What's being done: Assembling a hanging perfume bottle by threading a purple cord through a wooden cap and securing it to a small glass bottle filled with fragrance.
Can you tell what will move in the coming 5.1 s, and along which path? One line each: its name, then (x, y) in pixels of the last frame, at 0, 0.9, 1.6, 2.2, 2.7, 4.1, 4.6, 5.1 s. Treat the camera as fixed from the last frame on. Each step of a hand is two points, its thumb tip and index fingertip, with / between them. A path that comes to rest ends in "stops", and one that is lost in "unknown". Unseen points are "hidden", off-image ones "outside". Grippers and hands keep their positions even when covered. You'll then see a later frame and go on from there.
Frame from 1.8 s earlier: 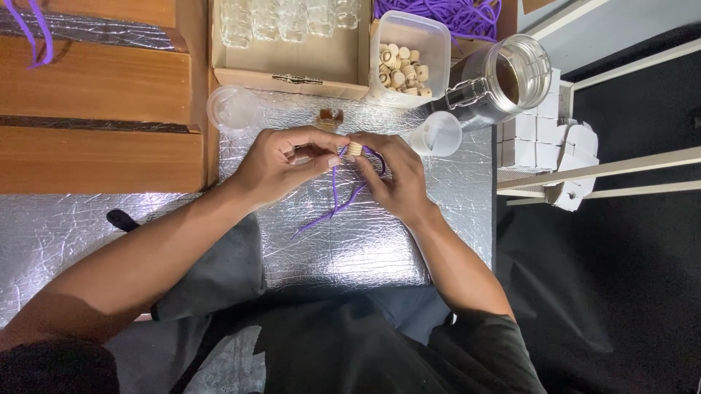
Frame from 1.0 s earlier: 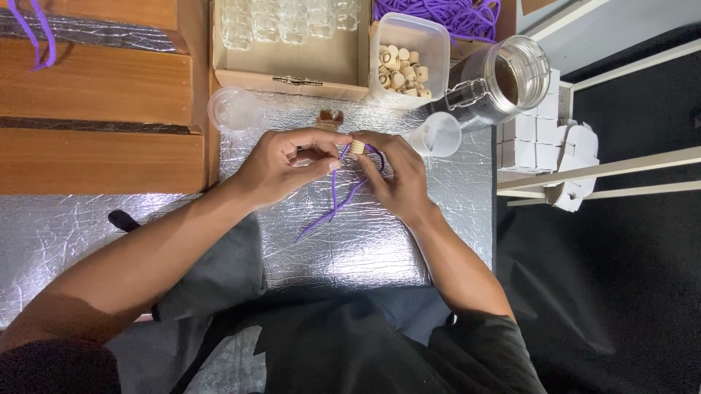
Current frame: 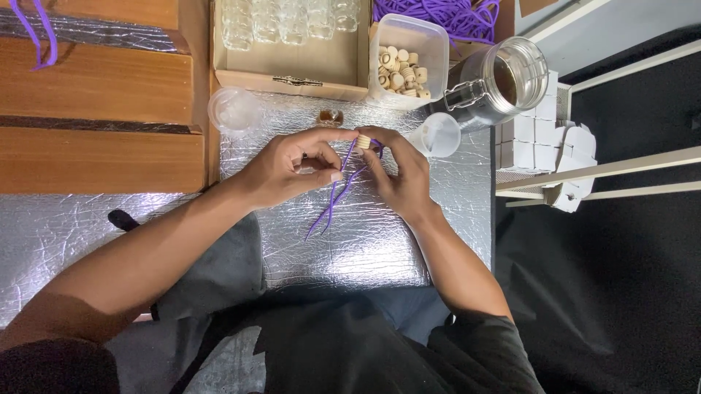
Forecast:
purple cord: (338, 190) (338, 185) (332, 193) (331, 195) (331, 196) (342, 183) (337, 171) (336, 178)
ribbed wooden cap: (364, 142) (368, 139) (351, 153) (353, 150) (339, 152) (326, 138) (311, 113) (311, 115)
left hand: (332, 179)/(351, 133) (334, 186)/(355, 132) (333, 160)/(345, 142) (334, 161)/(347, 144) (334, 166)/(342, 132) (327, 142)/(336, 124) (309, 115)/(316, 100) (308, 118)/(314, 101)
right hand: (362, 145)/(361, 132) (368, 142)/(367, 129) (350, 156)/(348, 141) (353, 154)/(351, 139) (349, 171)/(352, 136) (342, 172)/(334, 198) (340, 187)/(331, 209) (346, 217)/(339, 230)

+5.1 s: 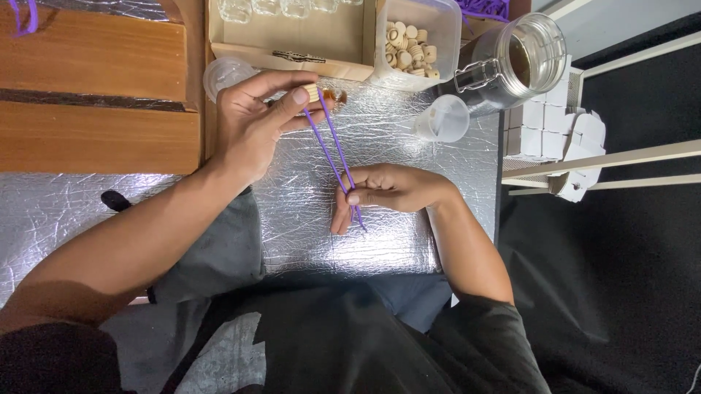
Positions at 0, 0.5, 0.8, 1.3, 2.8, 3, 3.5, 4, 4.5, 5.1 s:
purple cord: (336, 162) (335, 173) (343, 189) (344, 188) (346, 193) stops
ribbed wooden cap: (311, 93) (328, 118) (343, 139) (352, 134) (356, 134) (356, 135) (358, 134) stops
left hand: (308, 96)/(314, 78) (326, 115)/(337, 100) (338, 143)/(337, 130) (337, 139)/(342, 129) (335, 144)/(345, 130) (334, 143)/(345, 131) (334, 147)/(347, 128) (333, 149)/(347, 126) stops
right hand: (347, 203)/(339, 216) (355, 162)/(330, 142) (343, 156)/(345, 118) (350, 139)/(349, 122) (354, 139)/(352, 121) (354, 140)/(352, 122) (357, 138)/(355, 122) stops

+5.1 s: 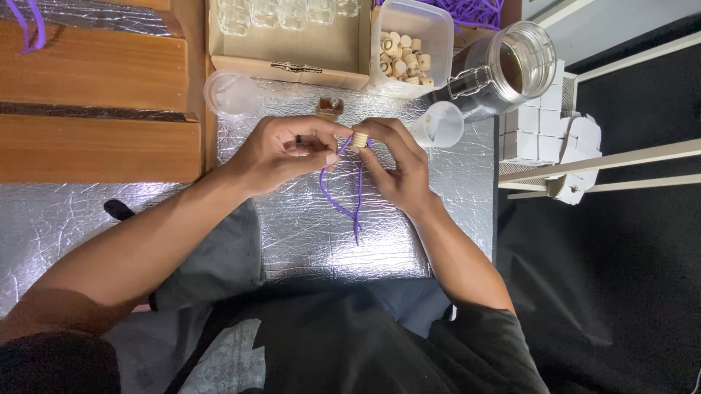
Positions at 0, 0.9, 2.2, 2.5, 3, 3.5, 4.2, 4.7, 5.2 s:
purple cord: (347, 197) (350, 191) (361, 192) (355, 176) (334, 165) (334, 167) (313, 176) (346, 177) (340, 179)
ribbed wooden cap: (359, 140) (356, 141) (338, 145) (326, 124) (310, 102) (312, 103) (325, 132) (336, 149) (346, 140)
left hand: (330, 160)/(347, 133) (329, 150)/(346, 134) (334, 146)/(342, 132) (324, 125)/(329, 111) (308, 99)/(315, 85) (307, 100)/(313, 86) (315, 122)/(337, 109) (327, 143)/(342, 132) (334, 137)/(336, 133)
right hand: (359, 144)/(357, 128) (355, 144)/(353, 128) (351, 151)/(341, 181) (352, 156)/(347, 181) (343, 199)/(338, 224) (348, 220)/(338, 238) (373, 164)/(332, 154) (378, 134)/(347, 131) (341, 150)/(342, 126)

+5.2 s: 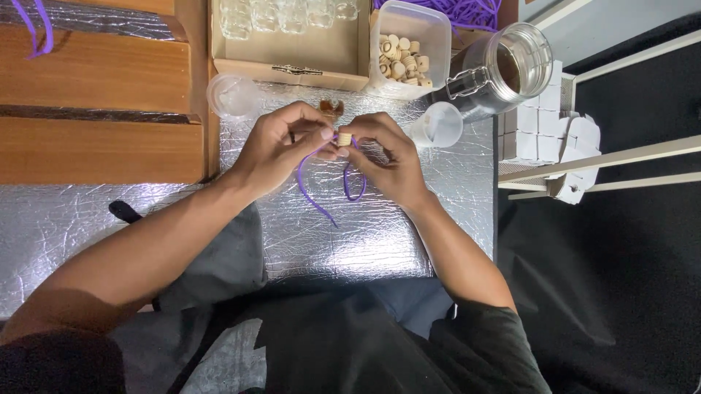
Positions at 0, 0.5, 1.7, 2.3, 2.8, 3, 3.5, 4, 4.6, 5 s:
purple cord: (340, 178) (335, 165) (324, 154) (337, 164) (336, 167) (335, 169) (332, 169) (329, 171) (329, 175) (336, 172)
ribbed wooden cap: (344, 139) (351, 132) (347, 123) stops
left hand: (333, 137)/(335, 134) (334, 203)/(336, 207) (332, 188)/(338, 185) (328, 153)/(338, 146) (331, 154)/(338, 153) (332, 154)/(339, 153) (334, 157)/(335, 158) (332, 160)/(333, 161) (332, 159)/(335, 162) (332, 157)/(338, 164)
right hand: (340, 150)/(341, 127) (345, 140)/(342, 126) (337, 168)/(341, 162) (344, 164)/(346, 156) (343, 156)/(342, 149) (340, 155)/(340, 147) (342, 155)/(336, 144) (339, 155)/(335, 147) (344, 154)/(341, 153) (352, 145)/(352, 145)

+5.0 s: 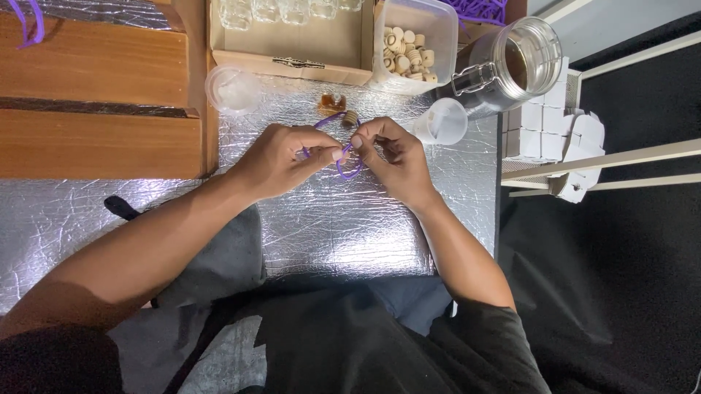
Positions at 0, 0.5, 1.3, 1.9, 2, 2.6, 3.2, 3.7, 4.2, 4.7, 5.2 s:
purple cord: (338, 169) (334, 170) (333, 170) (334, 162) (331, 163) (333, 151) stops
small wooden bead: hidden hidden hidden hidden hidden hidden hidden (389, 81) (350, 123) (352, 132) (364, 121)
left hand: (335, 153)/(341, 161) (335, 157)/(337, 163) (334, 159)/(335, 166) (329, 152)/(335, 158) (328, 152)/(336, 157) (333, 149)/(339, 143) (333, 147)/(338, 143) (331, 145)/(337, 143) (329, 142)/(336, 146) stops
right hand: (356, 141)/(356, 141) (352, 146)/(353, 144) (352, 139)/(352, 141) (456, 113)/(455, 113) (477, 99)/(476, 102) (429, 44)/(422, 60) (425, 53)/(420, 67) (390, 94)/(386, 81) (349, 134)/(346, 112) (350, 137)/(347, 121) (362, 124)/(358, 108)

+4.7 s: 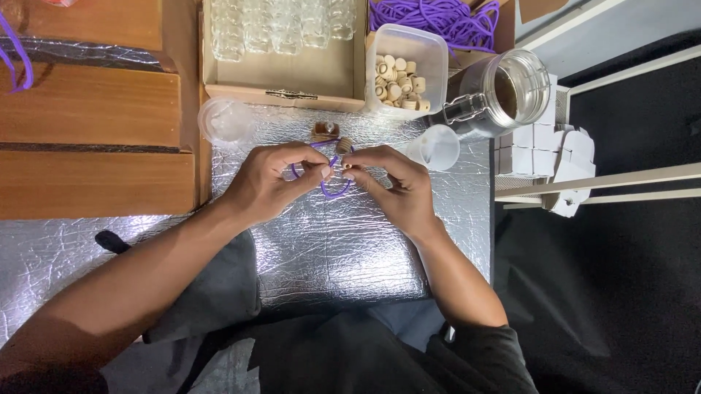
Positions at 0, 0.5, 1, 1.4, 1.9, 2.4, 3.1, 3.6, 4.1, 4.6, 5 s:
purple cord: (325, 183) (324, 184) (323, 183) (324, 184) (324, 182) (322, 185) (324, 187) (322, 195) (339, 178) (349, 161) (338, 180)
small wooden bead: (347, 166) (359, 154) (360, 154) (345, 157) (337, 162) (328, 170) (331, 174) (333, 175) (335, 180) (334, 173) hidden
left hand: (325, 174)/(328, 178) (323, 173)/(327, 178) (324, 173)/(328, 178) (324, 181)/(323, 183) (321, 180)/(316, 183) (322, 183)/(316, 186) (324, 188)/(318, 188) (328, 185)/(333, 178) (328, 185)/(334, 180) (327, 171)/(329, 168) (321, 156)/(340, 209)
right hand: (345, 170)/(342, 156) (358, 158)/(352, 143) (359, 158)/(362, 146) (346, 161)/(343, 148) (341, 164)/(337, 152) (333, 175)/(330, 157) (337, 171)/(337, 168) (336, 176)/(337, 179) (370, 151)/(368, 157) (397, 141)/(394, 145) (349, 199)/(352, 200)

